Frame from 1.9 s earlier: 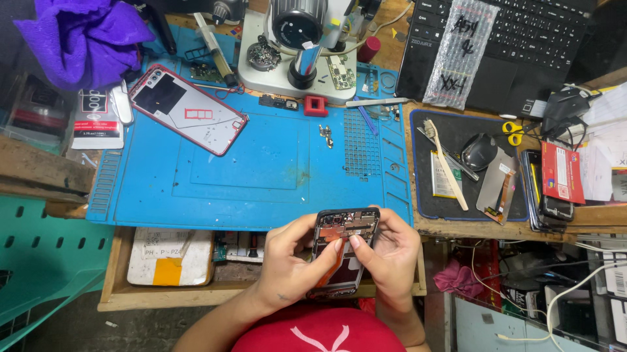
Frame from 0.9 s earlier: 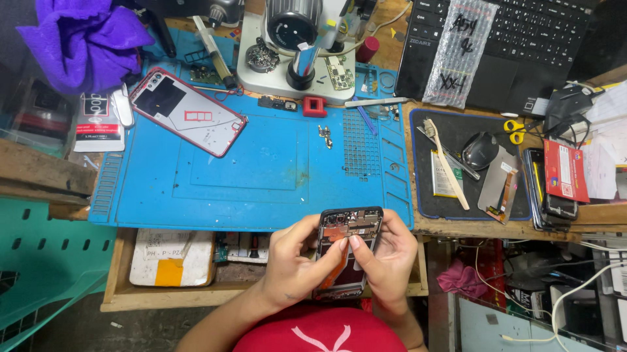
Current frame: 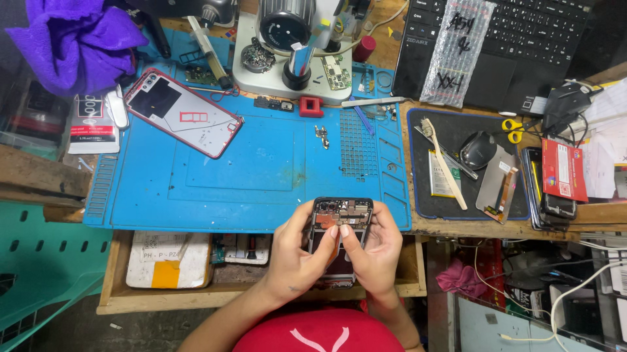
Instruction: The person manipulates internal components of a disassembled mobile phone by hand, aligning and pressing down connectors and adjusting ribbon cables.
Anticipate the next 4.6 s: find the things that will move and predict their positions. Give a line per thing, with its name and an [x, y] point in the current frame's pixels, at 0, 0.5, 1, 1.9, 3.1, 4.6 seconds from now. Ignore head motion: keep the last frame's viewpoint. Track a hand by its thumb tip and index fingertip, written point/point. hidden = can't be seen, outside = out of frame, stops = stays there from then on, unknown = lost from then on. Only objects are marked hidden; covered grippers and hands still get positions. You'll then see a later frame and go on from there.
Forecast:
disassembled phone with orange ribbon cable: [338, 242] [333, 237] [330, 236] [331, 233] [327, 232] [322, 230]
left hand: [335, 229]/[331, 202] [329, 220]/[327, 197] [326, 219]/[323, 194] [330, 219]/[326, 196] [325, 218]/[322, 195] [319, 214]/[318, 190]
right hand: [344, 227]/[354, 207] [336, 218]/[345, 201] [331, 217]/[341, 199] [337, 215]/[343, 197] [329, 214]/[336, 197] [334, 218]/[338, 214]

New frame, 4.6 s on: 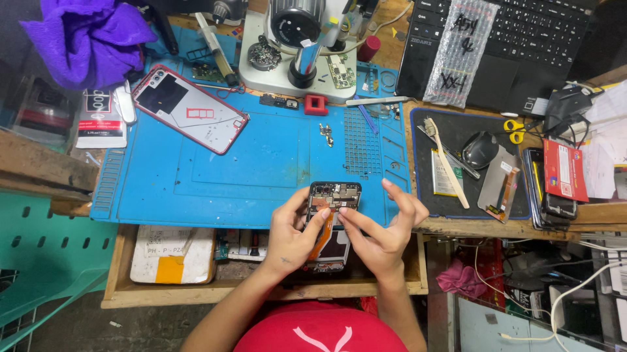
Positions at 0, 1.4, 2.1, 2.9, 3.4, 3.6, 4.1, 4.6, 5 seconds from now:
disassembled phone with orange ribbon cable: [329, 227] [331, 229] [332, 228] [331, 230] [331, 231] [331, 231] [326, 227] [341, 198] [338, 186]
left hand: [326, 211]/[326, 188] [328, 209]/[330, 187] [329, 212]/[331, 189] [332, 210]/[330, 192] [333, 214]/[330, 195] [333, 213]/[330, 196] [325, 205]/[328, 184] [317, 203]/[326, 179] [297, 170]/[300, 161]
right hand: [341, 216]/[346, 211] [343, 210]/[344, 207] [338, 210]/[348, 177] [337, 211]/[335, 190] [341, 213]/[329, 189] [340, 213]/[330, 191] [342, 204]/[336, 171] [346, 167]/[332, 142] [324, 168]/[302, 140]

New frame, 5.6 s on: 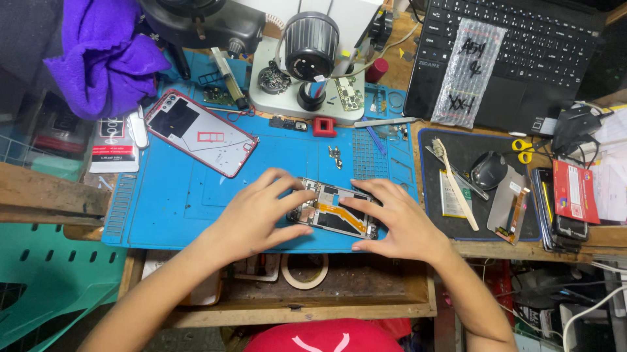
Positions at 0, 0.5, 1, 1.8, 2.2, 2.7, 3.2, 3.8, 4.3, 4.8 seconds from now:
disassembled phone with orange ribbon cable: [334, 209] [321, 207] [315, 205] [312, 206] [312, 205] [313, 206] stops
small charging port circuit board: [335, 156] [335, 156] [335, 156] [335, 156] [337, 154] [349, 164] [356, 216] [354, 215] stops
left hand: [307, 231]/[310, 196] [293, 234]/[302, 185] [293, 237]/[304, 189] [333, 239]/[348, 211] [333, 236]/[350, 213] [330, 235]/[350, 215] [326, 236]/[345, 219] stops
right hand: [354, 251]/[344, 199] [357, 234]/[362, 213] [361, 233]/[358, 216] [361, 238]/[355, 220] [346, 166]/[343, 140] [353, 165]/[349, 158] [364, 210]/[358, 208] [359, 202]/[356, 197] [355, 201]/[352, 197] [355, 205]/[351, 197]

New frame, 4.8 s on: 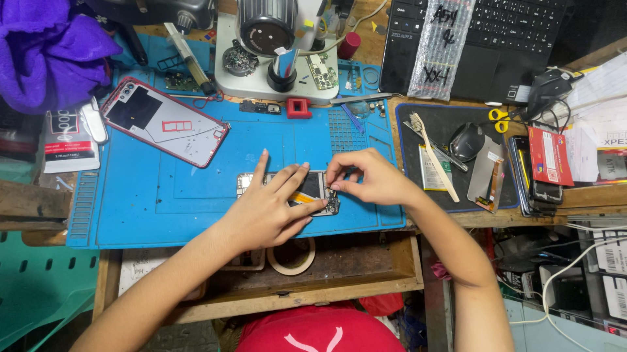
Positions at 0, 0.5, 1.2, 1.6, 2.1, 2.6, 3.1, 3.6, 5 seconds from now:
right hand: [334, 187]/[330, 180] [354, 181]/[350, 173] [342, 195]/[335, 190] [340, 199]/[331, 191] [338, 206]/[329, 195] [334, 217]/[331, 184] [333, 217]/[331, 182] [334, 225]/[333, 199] [338, 223]/[332, 203]

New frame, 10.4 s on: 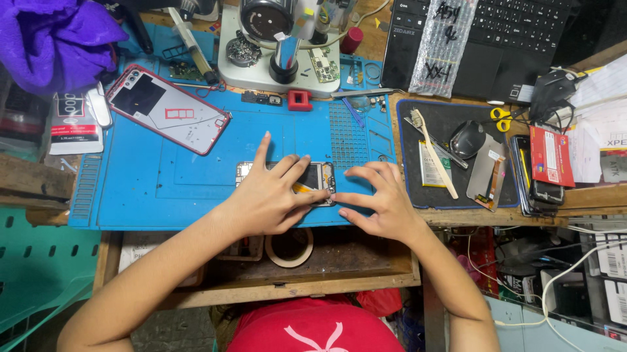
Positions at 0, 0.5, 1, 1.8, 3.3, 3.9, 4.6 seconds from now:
right hand: [343, 213]/[336, 197] [338, 207]/[333, 190] [337, 208]/[332, 190] [337, 208]/[330, 189] [335, 220]/[332, 199] [331, 224]/[333, 199] [334, 193]/[337, 186]

